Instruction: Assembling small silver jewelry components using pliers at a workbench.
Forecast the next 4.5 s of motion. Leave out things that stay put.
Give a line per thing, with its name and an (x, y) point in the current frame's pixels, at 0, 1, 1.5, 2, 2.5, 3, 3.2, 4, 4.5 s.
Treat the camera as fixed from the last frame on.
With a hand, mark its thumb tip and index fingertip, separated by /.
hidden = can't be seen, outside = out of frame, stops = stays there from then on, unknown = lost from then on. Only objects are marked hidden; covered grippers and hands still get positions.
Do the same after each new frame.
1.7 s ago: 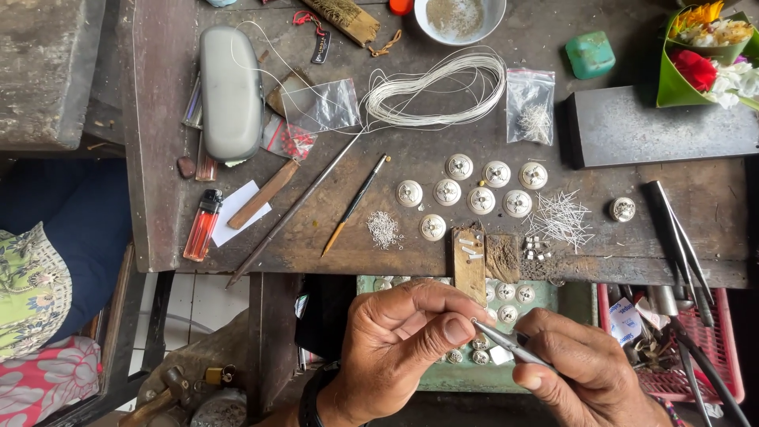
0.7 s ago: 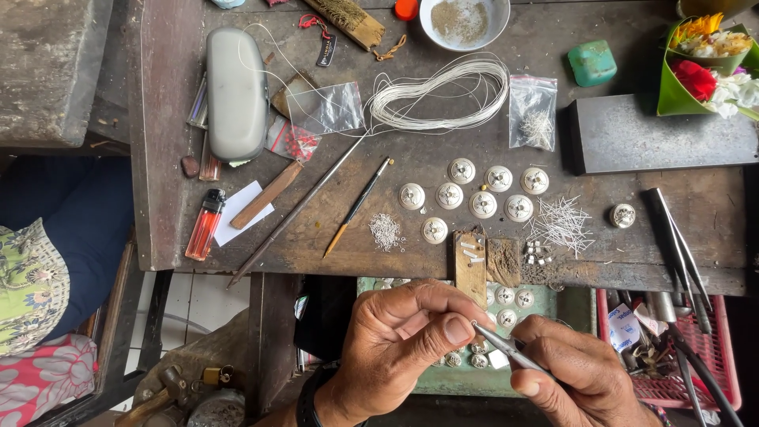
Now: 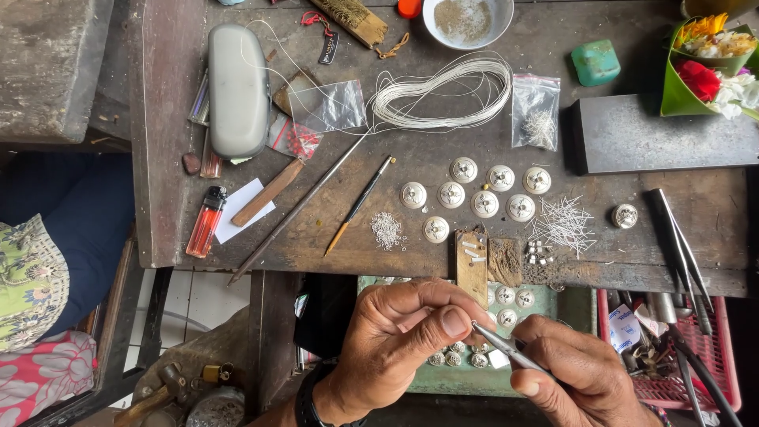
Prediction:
small steel needle-nose pliers: (517, 355) (518, 355) (513, 347) (498, 353) (504, 359) (514, 362) (513, 362) (496, 362) (495, 358)
left hand: (462, 317)/(481, 321) (462, 319)/(481, 320) (456, 310)/(465, 308) (450, 306)/(464, 314) (450, 316)/(465, 317) (452, 320)/(466, 316) (449, 319)/(461, 319) (445, 320)/(451, 311) (440, 323)/(460, 325)
right hand: (520, 381)/(532, 387) (527, 383)/(525, 382) (516, 371)/(510, 371) (516, 379)/(482, 398) (531, 382)/outside (547, 373)/(569, 410) (542, 373)/(570, 412) (513, 388)/outside (516, 384)/outside

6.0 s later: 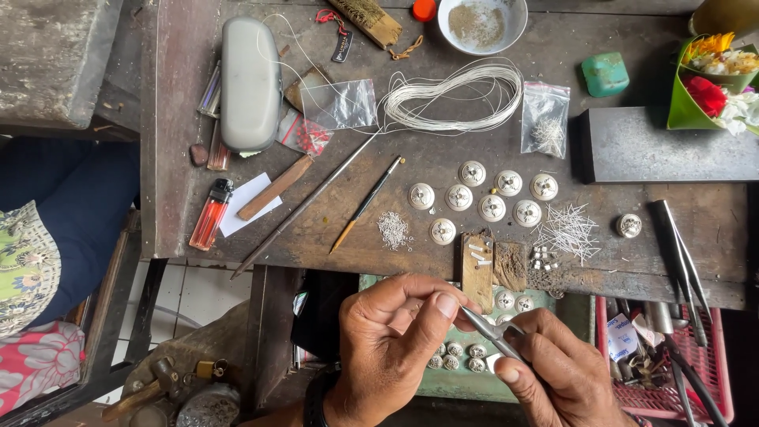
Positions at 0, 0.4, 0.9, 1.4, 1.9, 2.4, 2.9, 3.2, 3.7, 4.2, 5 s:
small steel needle-nose pliers: (502, 340) (501, 340) (501, 339) (503, 338) (503, 340) (508, 340) (511, 337) (510, 337) (515, 338) (519, 342) (521, 347)
tiny silver wire piece: (460, 306) (459, 307) (460, 306) (461, 305) (462, 309) (466, 307) (470, 305) (468, 305) (472, 302) (475, 309) (478, 317)
left hand: (450, 298)/(463, 305) (451, 297)/(464, 305) (451, 298)/(464, 305) (448, 299)/(462, 307) (452, 295)/(469, 307) (456, 303)/(465, 307) (462, 300)/(472, 304) (458, 304)/(470, 305) (463, 306)/(474, 293) (482, 316)/(489, 306) (484, 318)/(486, 311)
right hand: (504, 370)/(500, 356) (504, 368)/(502, 355) (503, 366)/(505, 358) (507, 366)/(525, 375) (506, 366)/(522, 370) (514, 368)/(511, 367) (513, 362)/(513, 351) (515, 364)/(516, 362) (529, 367)/(515, 374) (540, 372)/(516, 372) (543, 376)/(516, 376)

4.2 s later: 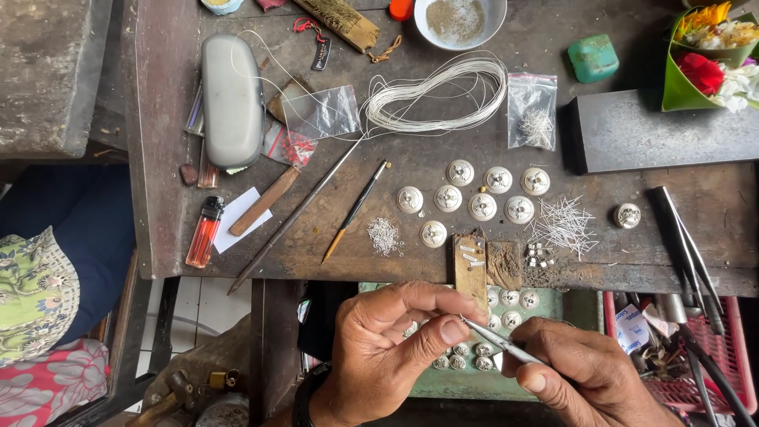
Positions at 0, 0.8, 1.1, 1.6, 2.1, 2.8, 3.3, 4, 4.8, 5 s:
small steel needle-nose pliers: (510, 348) (512, 353) (512, 354) (513, 355) (515, 355) (514, 352) (492, 372) (550, 357) (721, 260) (704, 251)
left hand: (464, 325)/(471, 315) (466, 328)/(468, 320) (466, 331)/(469, 323) (470, 331)/(476, 326) (471, 330)/(477, 326) (448, 319)/(456, 313) (368, 250)/(377, 229) (430, 282)/(439, 268) (499, 309)/(510, 306) (476, 311)/(497, 298)
right hand: (529, 379)/(510, 377) (532, 384)/(510, 381) (536, 386)/(505, 379) (538, 387)/(519, 394) (536, 390)/(530, 392) (536, 388)/(513, 385) (505, 409)/(524, 411) (561, 390)/(591, 391) (757, 291)/outside outside

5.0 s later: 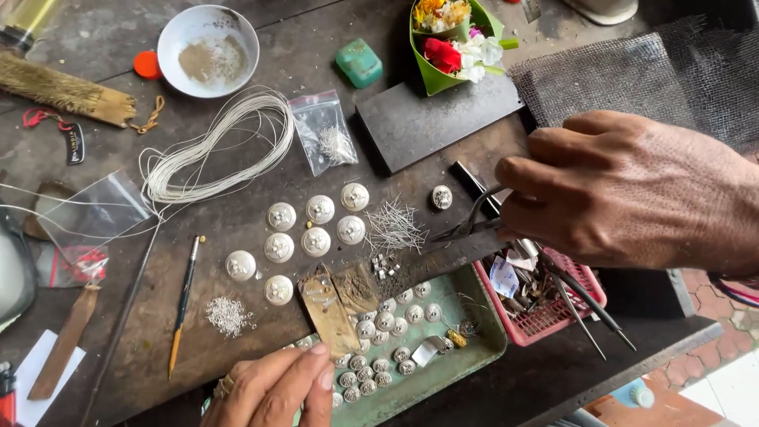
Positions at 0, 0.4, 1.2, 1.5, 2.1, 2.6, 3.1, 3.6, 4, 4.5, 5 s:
small steel needle-nose pliers: (478, 222) (473, 216) (418, 331) (384, 403) (374, 376) (352, 385) (351, 401) (351, 404) (332, 416) (339, 408) (336, 419)
tiny silver wire piece: hidden hidden hidden hidden hidden (288, 410) (293, 389) (296, 391) (279, 417) stops
left hand: (319, 362)/(325, 346) (321, 359)/(324, 343) (356, 398)/(345, 357) (337, 394)/(342, 369) (327, 379)/(339, 367) (267, 414)/(284, 395) (251, 420)/(265, 407) (258, 421)/(272, 409) outside outside outside
right hand: (515, 207)/(532, 209) (516, 197)/(526, 200) (512, 284)/(503, 276) (421, 411)/(442, 379) outside/(393, 404) (371, 400)/(391, 421) (365, 405)/outside (364, 409)/outside outside outside/(349, 407) outside

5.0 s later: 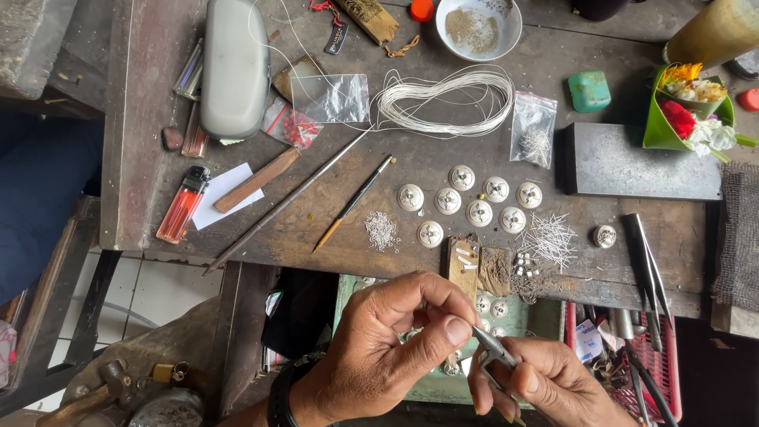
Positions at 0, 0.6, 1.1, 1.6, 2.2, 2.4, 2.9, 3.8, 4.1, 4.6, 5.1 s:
small steel needle-nose pliers: (498, 353) (507, 356) (506, 349) (507, 353) (511, 355) (508, 350) (507, 342) (513, 347) (529, 353) (533, 355) (522, 355)
tiny silver wire piece: (473, 326) (480, 335) (478, 323) (476, 326) (479, 329) (477, 327) (476, 321) (472, 323) (483, 330) (488, 334) (485, 326)
left hand: (461, 325)/(466, 327) (470, 336)/(475, 333) (470, 330)/(474, 325) (467, 328)/(475, 325) (476, 333)/(482, 322) (475, 330)/(484, 320) (477, 330)/(486, 320) (468, 317)/(471, 317) (474, 326)/(495, 326) (480, 336)/(496, 327) (484, 332)/(494, 322)
right hand: (525, 376)/(511, 413) (528, 383)/(532, 407) (502, 373)/(496, 362) (515, 378)/(508, 390) (521, 381)/(513, 388) (509, 374)/(508, 362) (498, 363)/(518, 350) (525, 373)/(526, 382) (548, 375)/(560, 392) (549, 377)/(551, 392) (530, 381)/(527, 386)

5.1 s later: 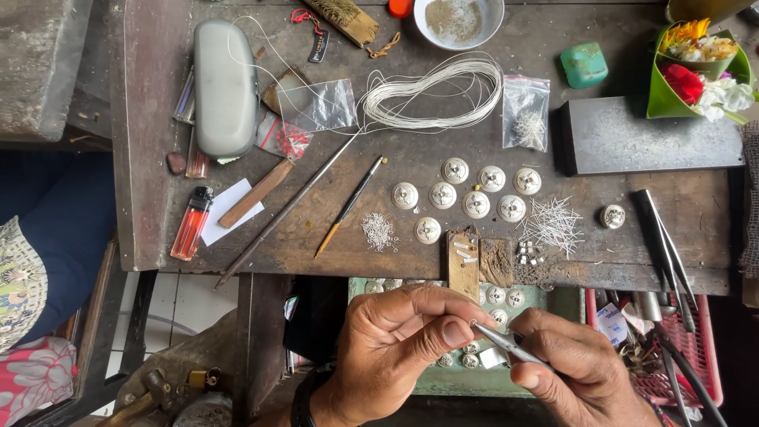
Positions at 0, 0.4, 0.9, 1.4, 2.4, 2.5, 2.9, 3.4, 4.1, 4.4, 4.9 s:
small steel needle-nose pliers: (516, 349) (510, 349) (508, 350) (508, 350) (496, 344) (492, 344) (491, 344) (503, 355) (500, 355) (496, 354) (484, 354)
tiny silver wire piece: (472, 323) (469, 319) (467, 320) (467, 321) (455, 313) (455, 312) (455, 311) (460, 314) (456, 318) (454, 317) (449, 315)
left hand: (463, 329)/(478, 318) (461, 326)/(472, 317) (457, 318)/(476, 318) (457, 316)/(476, 321) (441, 306)/(454, 310) (442, 304)/(454, 307) (446, 302)/(458, 309) (443, 311)/(456, 294) (442, 305)/(451, 304) (437, 308)/(446, 307) (432, 310)/(437, 303)
right hand: (521, 375)/(524, 379) (513, 375)/(519, 378) (511, 379)/(520, 383) (509, 376)/(522, 382) (508, 371)/(481, 379) (508, 373)/(480, 389) (508, 368)/(477, 389) (530, 362)/(532, 426) (525, 365)/(539, 420) (522, 367)/(523, 424) (497, 373)/(485, 415)

